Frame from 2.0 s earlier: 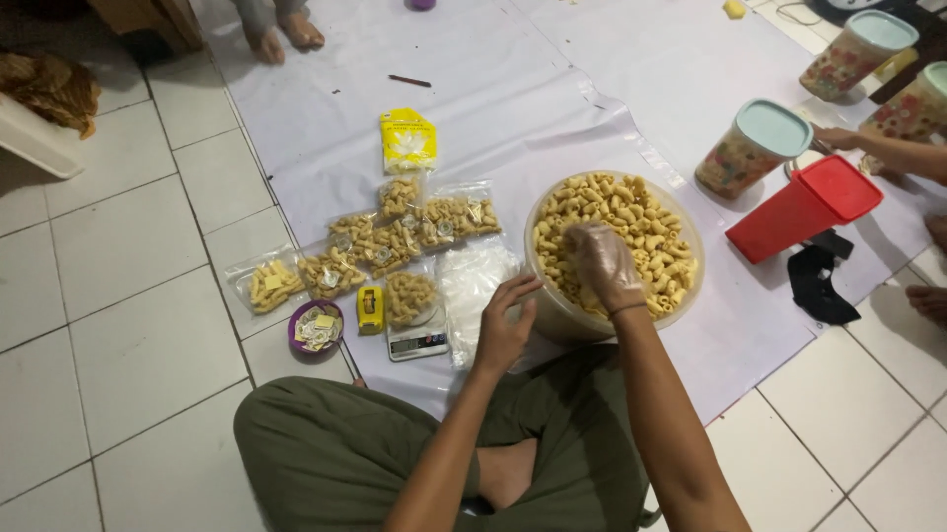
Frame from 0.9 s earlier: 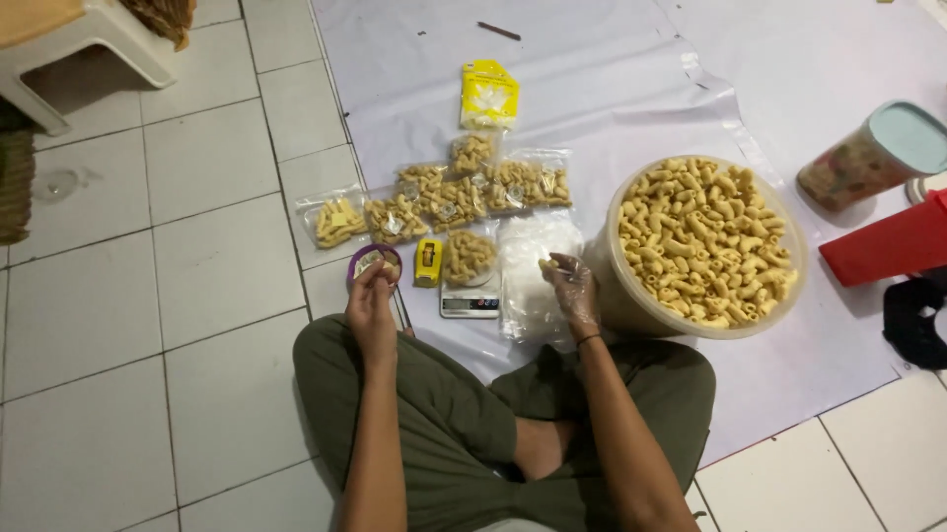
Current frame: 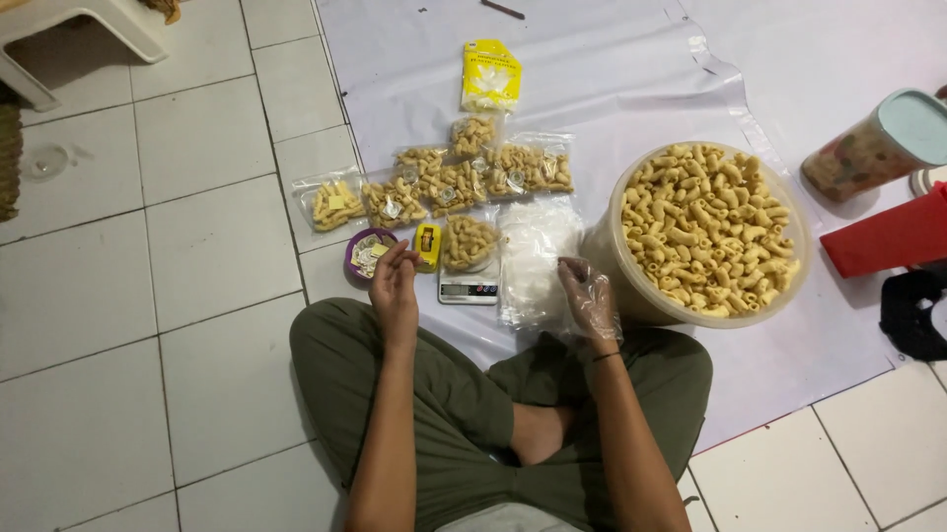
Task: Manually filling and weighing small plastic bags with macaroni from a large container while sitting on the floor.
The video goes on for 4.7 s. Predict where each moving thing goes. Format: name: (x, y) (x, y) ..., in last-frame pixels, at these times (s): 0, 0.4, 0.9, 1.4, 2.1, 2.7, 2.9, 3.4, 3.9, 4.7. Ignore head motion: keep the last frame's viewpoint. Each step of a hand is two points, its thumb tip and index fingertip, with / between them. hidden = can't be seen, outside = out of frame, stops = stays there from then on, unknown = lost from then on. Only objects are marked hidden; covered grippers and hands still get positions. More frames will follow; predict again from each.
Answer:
small clear plastic bag of macaroni: (469, 242) (469, 242) (469, 242) (514, 221) (535, 222) (541, 230) (553, 257) (551, 273) (546, 256) (521, 267)
left hand: (407, 260)/(406, 242) (410, 266)/(410, 249) (425, 266)/(425, 248) (487, 231)/(469, 209) (489, 221)/(517, 222) (497, 223)/(510, 207) (515, 247)/(477, 205) (526, 233)/(536, 233) (523, 221)/(536, 223) (401, 217)/(397, 207)
right hand: (559, 263)/(558, 261) (549, 285)/(551, 273) (506, 238)/(510, 230) (521, 198)/(511, 204) (569, 238)/(583, 243) (572, 236)/(572, 209) (567, 242)/(558, 230) (581, 236)/(565, 239) (563, 243)/(560, 235) (555, 237)/(555, 240)

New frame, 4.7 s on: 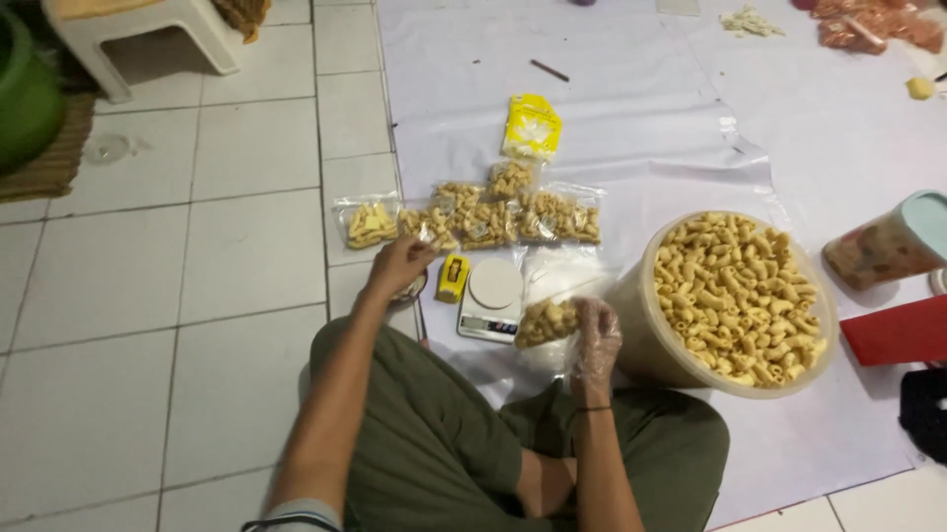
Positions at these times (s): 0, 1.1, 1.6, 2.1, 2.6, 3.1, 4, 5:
left hand: (436, 257)/(433, 247) (410, 276)/(411, 270) (413, 271)/(408, 260) (410, 275)/(405, 269) (408, 268)/(406, 263) (415, 272)/(415, 269) (421, 276)/(420, 270) (420, 278)/(417, 280)
right hand: (584, 296)/(584, 298) (586, 298)/(582, 301) (599, 298)/(592, 302) (605, 292)/(597, 295) (600, 287)/(592, 291) (601, 293)/(594, 296) (600, 301)/(592, 299) (590, 298)/(582, 294)

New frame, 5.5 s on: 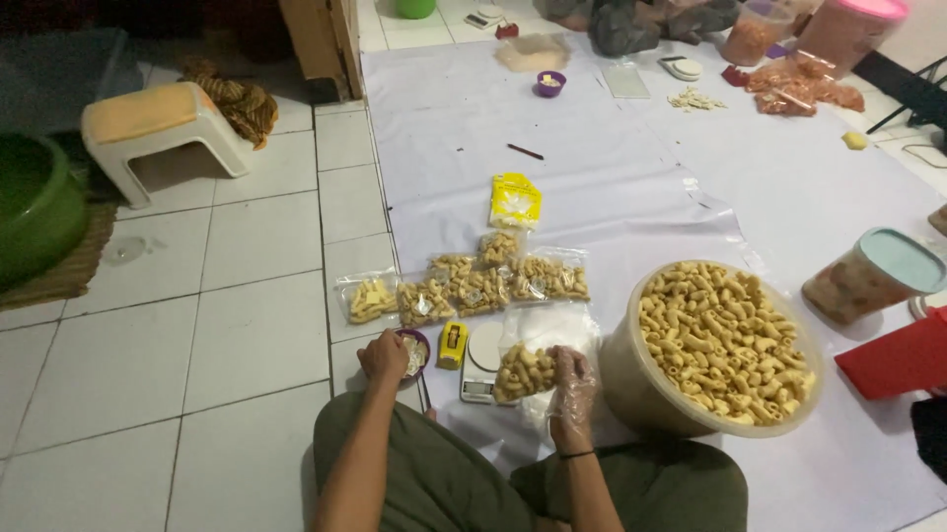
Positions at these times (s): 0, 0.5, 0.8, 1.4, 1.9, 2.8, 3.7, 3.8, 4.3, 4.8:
small clear plastic bag of macaroni: (525, 369) (533, 373) (533, 370) (535, 354) (537, 361) (569, 344) (538, 362) (537, 362) (536, 363) (565, 358)
small pale sachet: hidden (402, 327) (419, 316) hidden hidden hidden hidden hidden hidden hidden
left hand: (398, 341)/(399, 346) (401, 331)/(397, 329) (417, 323)/(414, 312) (496, 308)/(494, 301) (525, 319)/(515, 275) (582, 328)/(576, 298) (516, 368)/(512, 361) (526, 371)/(519, 357) (537, 356)/(533, 353) (563, 370)/(532, 325)
right hand: (564, 354)/(556, 352) (579, 362)/(568, 358) (575, 358)/(567, 354) (571, 336)/(570, 336) (569, 345)/(567, 342) (587, 351)/(565, 337) (565, 356)/(545, 348) (574, 356)/(541, 348) (567, 361)/(540, 353) (586, 373)/(567, 361)

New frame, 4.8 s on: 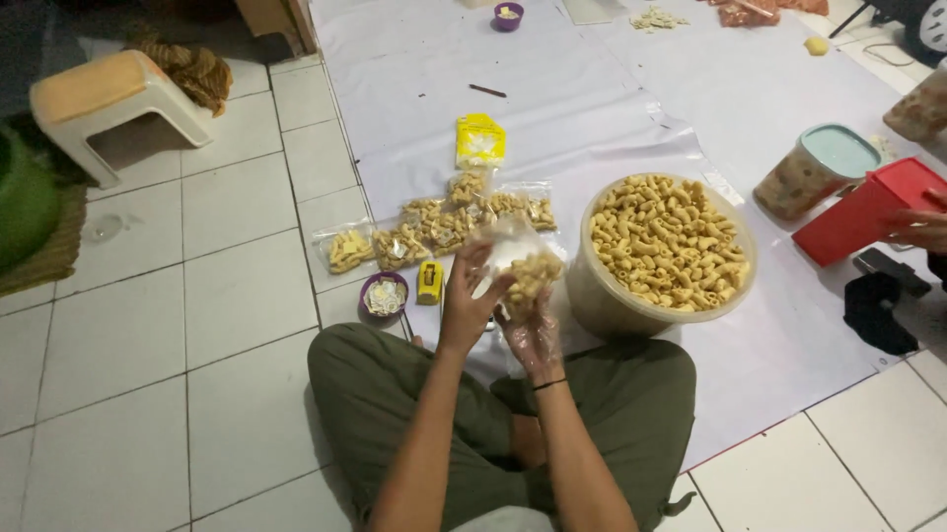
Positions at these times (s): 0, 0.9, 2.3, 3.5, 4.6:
small clear plastic bag of macaroni: (525, 272) (506, 302) (502, 328) (509, 340) (505, 321)
left hand: (517, 276)/(489, 242) (483, 267)/(493, 253) (477, 283)/(482, 276) (475, 296)/(490, 305) (492, 280)/(491, 279)
right hand: (549, 287)/(530, 278) (529, 269)/(518, 258) (529, 283)/(518, 277) (546, 309)/(530, 305) (541, 284)/(534, 286)

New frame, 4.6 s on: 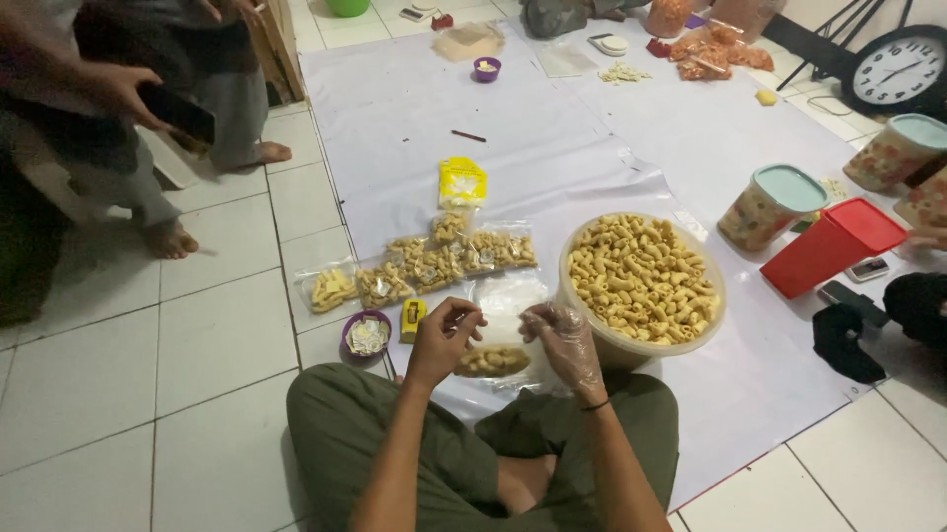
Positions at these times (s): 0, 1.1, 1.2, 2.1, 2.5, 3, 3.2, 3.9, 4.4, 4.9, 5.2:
left hand: (479, 313)/(478, 313) (477, 314)/(485, 310) (477, 314)/(484, 311) (465, 316)/(480, 318) (479, 317)/(478, 312) (468, 332)/(469, 323) (463, 331)/(467, 324) (467, 328)/(466, 325) (469, 331)/(475, 325) (467, 318)/(472, 315) (487, 328)/(485, 320)
right hand: (526, 316)/(520, 319) (527, 306)/(522, 305) (526, 308)/(520, 308) (521, 312)/(517, 316) (507, 315)/(511, 310) (509, 324)/(506, 321) (517, 323)/(508, 319) (517, 322)/(510, 325) (511, 321)/(513, 318) (516, 321)/(517, 321) (510, 326)/(512, 327)

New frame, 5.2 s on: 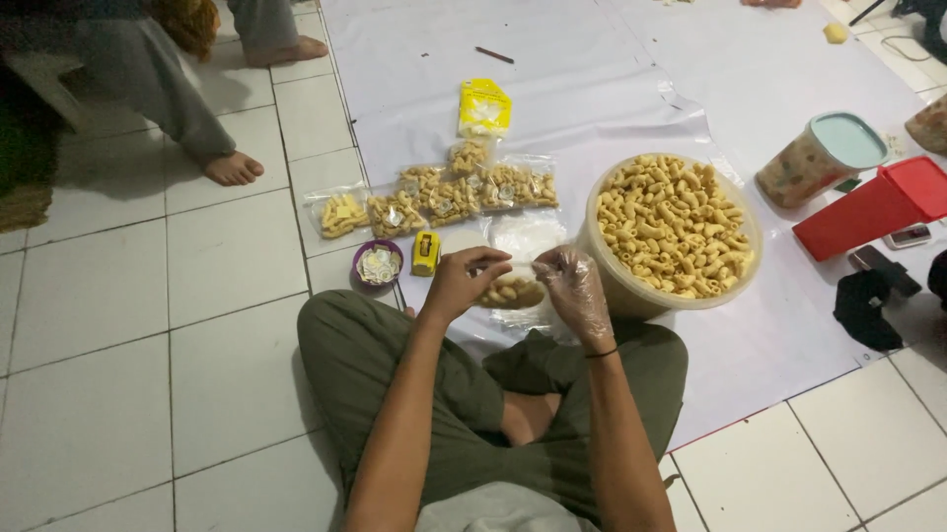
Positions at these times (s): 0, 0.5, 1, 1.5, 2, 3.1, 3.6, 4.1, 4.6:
left hand: (508, 267)/(507, 259) (515, 279)/(514, 274) (428, 256)/(424, 250) (425, 266)/(413, 263) (412, 262)/(414, 266) (409, 266)/(410, 270) (414, 274)/(414, 278) (409, 279)/(417, 286) (415, 266)/(413, 273)
right hand: (533, 267)/(535, 268) (515, 274)/(518, 275) (532, 261)/(530, 265) (521, 266)/(522, 269) (526, 265)/(527, 267) (531, 269)/(532, 272) (533, 269)/(534, 273) (543, 269)/(543, 273) (542, 270)/(543, 272)

